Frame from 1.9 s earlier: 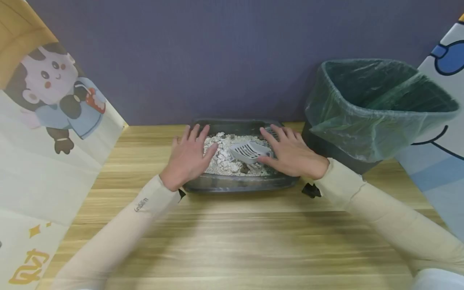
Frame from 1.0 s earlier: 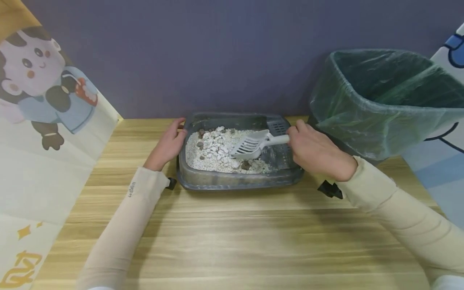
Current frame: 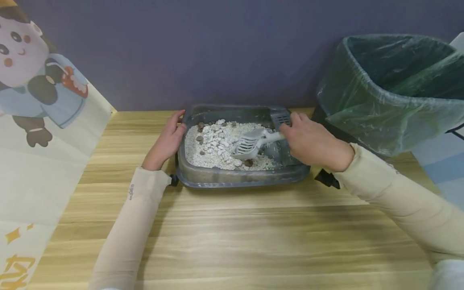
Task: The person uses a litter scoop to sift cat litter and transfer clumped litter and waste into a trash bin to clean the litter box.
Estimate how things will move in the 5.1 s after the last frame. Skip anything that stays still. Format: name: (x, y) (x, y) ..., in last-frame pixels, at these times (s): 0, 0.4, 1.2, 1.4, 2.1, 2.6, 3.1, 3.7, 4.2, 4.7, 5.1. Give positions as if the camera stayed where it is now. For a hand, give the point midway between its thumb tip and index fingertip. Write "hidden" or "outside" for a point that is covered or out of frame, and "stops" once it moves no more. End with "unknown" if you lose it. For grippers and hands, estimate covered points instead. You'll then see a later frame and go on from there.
white slotted litter scoop: (256, 143) (248, 142) (242, 142) (243, 139) (241, 128) (245, 116) (242, 122) (243, 128) (245, 127) (235, 141) (235, 139)
right hand: (290, 140) (274, 142) (266, 145) (267, 143) (270, 135) (275, 129) (273, 133) (272, 134) (273, 133) (267, 141) (267, 141)

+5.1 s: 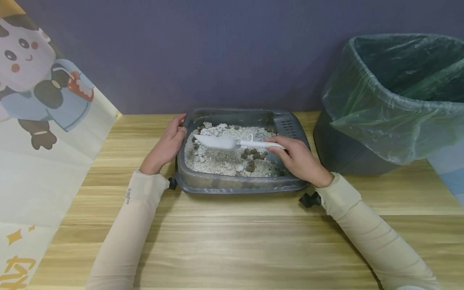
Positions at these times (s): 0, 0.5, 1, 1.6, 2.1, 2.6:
white slotted litter scoop: (235, 143) (244, 134) (246, 132) hidden hidden hidden
right hand: (268, 146) (274, 136) (276, 135) unknown

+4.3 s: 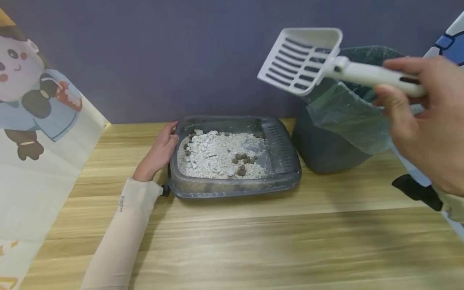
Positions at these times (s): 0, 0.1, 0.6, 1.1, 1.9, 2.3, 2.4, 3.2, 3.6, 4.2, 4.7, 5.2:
white slotted litter scoop: hidden (301, 87) (266, 143) (268, 145) (249, 156) (236, 158) (235, 158) (234, 148) (234, 144) (235, 139) (234, 137) (236, 141)

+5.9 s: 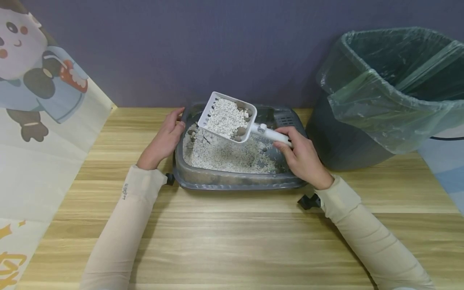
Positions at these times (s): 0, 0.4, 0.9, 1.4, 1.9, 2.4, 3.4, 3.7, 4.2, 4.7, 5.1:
white slotted litter scoop: (249, 126) (245, 127) (243, 129) (248, 130) (249, 136) (250, 139) (254, 124) (251, 124) (250, 123) (253, 128) (257, 138)

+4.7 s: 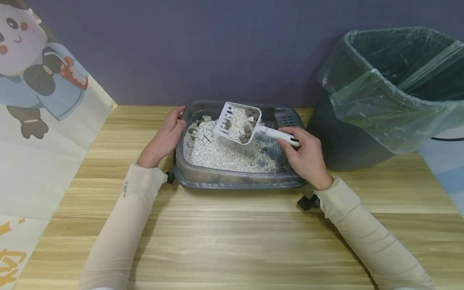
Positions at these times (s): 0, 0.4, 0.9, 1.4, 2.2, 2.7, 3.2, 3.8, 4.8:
white slotted litter scoop: (254, 127) (258, 137) (264, 145) (263, 125) (253, 123) (254, 123) (257, 119) (253, 124) (252, 129)
right hand: (281, 134) (284, 138) (291, 146) (295, 134) (287, 133) (285, 134) (287, 131) (287, 133) (285, 136)

